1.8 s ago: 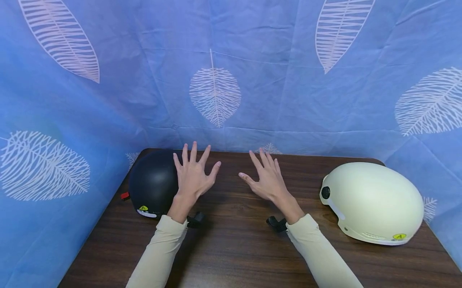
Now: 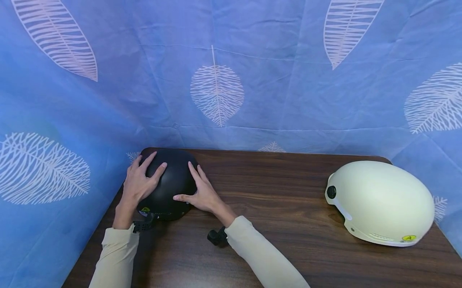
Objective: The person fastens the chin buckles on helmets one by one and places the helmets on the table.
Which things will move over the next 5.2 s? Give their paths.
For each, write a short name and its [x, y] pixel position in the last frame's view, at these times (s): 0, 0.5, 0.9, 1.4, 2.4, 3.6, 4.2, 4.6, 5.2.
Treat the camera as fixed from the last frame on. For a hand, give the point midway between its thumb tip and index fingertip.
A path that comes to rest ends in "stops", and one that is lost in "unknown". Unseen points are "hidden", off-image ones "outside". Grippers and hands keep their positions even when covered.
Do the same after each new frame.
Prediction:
black helmet: [165, 184] [166, 184] [170, 183] [176, 181] [191, 174] [208, 171] [212, 171] [213, 171] [216, 171]

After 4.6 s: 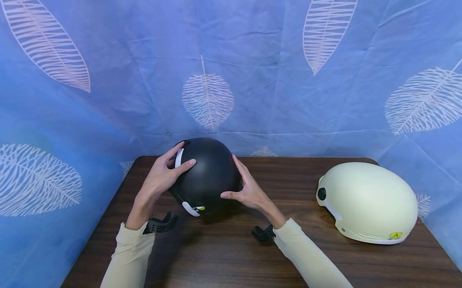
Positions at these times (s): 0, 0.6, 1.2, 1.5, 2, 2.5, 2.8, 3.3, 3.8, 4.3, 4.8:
black helmet: [205, 176] [207, 176] [208, 177] [210, 178] [212, 179] [214, 179] [215, 179] [218, 179] [220, 179] [224, 180] [226, 182]
left hand: [194, 151] [207, 154] [218, 158] [222, 160] [224, 159] [202, 154] [190, 160] [191, 172] [200, 176] [208, 176] [209, 176]
right hand: [233, 173] [233, 170] [223, 167] unknown

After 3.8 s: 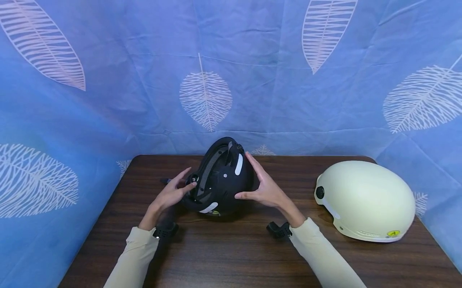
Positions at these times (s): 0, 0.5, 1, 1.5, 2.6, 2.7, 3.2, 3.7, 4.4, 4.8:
left hand: [198, 174] [206, 175] [208, 175] [205, 171] [201, 165] [200, 165] [193, 171] [191, 185] [172, 187] [168, 179]
right hand: [246, 173] [247, 161] [248, 161] [250, 164] [256, 169] [256, 169] [255, 175] unknown

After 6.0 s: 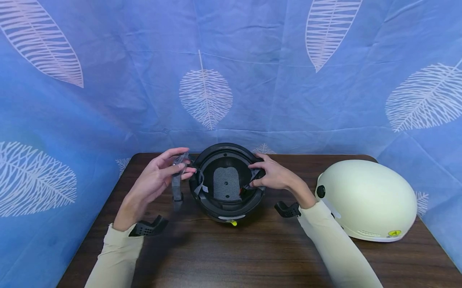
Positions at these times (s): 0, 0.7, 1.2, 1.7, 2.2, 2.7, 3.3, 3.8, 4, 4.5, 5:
left hand: [192, 157] [200, 156] [207, 153] [207, 154] [206, 153] [201, 148] [200, 148] [213, 155] [215, 159] [213, 160] [207, 155]
right hand: [255, 175] [258, 180] [255, 169] [252, 170] [247, 170] [251, 164] stops

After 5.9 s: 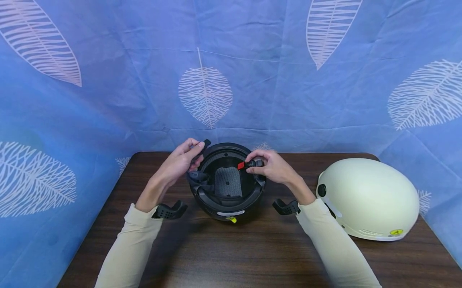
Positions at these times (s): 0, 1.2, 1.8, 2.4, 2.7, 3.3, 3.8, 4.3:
left hand: [208, 148] [228, 158] [226, 157] [227, 158] stops
right hand: [252, 166] [246, 167] [245, 165] [245, 162] [244, 163] [242, 166] stops

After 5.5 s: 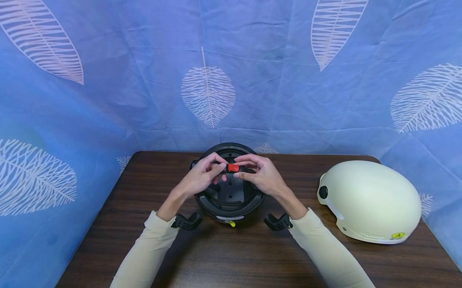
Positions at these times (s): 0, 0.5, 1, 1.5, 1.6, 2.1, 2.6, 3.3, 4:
left hand: [231, 165] [233, 168] [234, 168] [232, 169] [231, 173] [230, 187] [228, 186] [227, 186] [237, 174]
right hand: [240, 168] [241, 169] [240, 171] [242, 173] [243, 173] [242, 174] [247, 168] [273, 170] [264, 175]

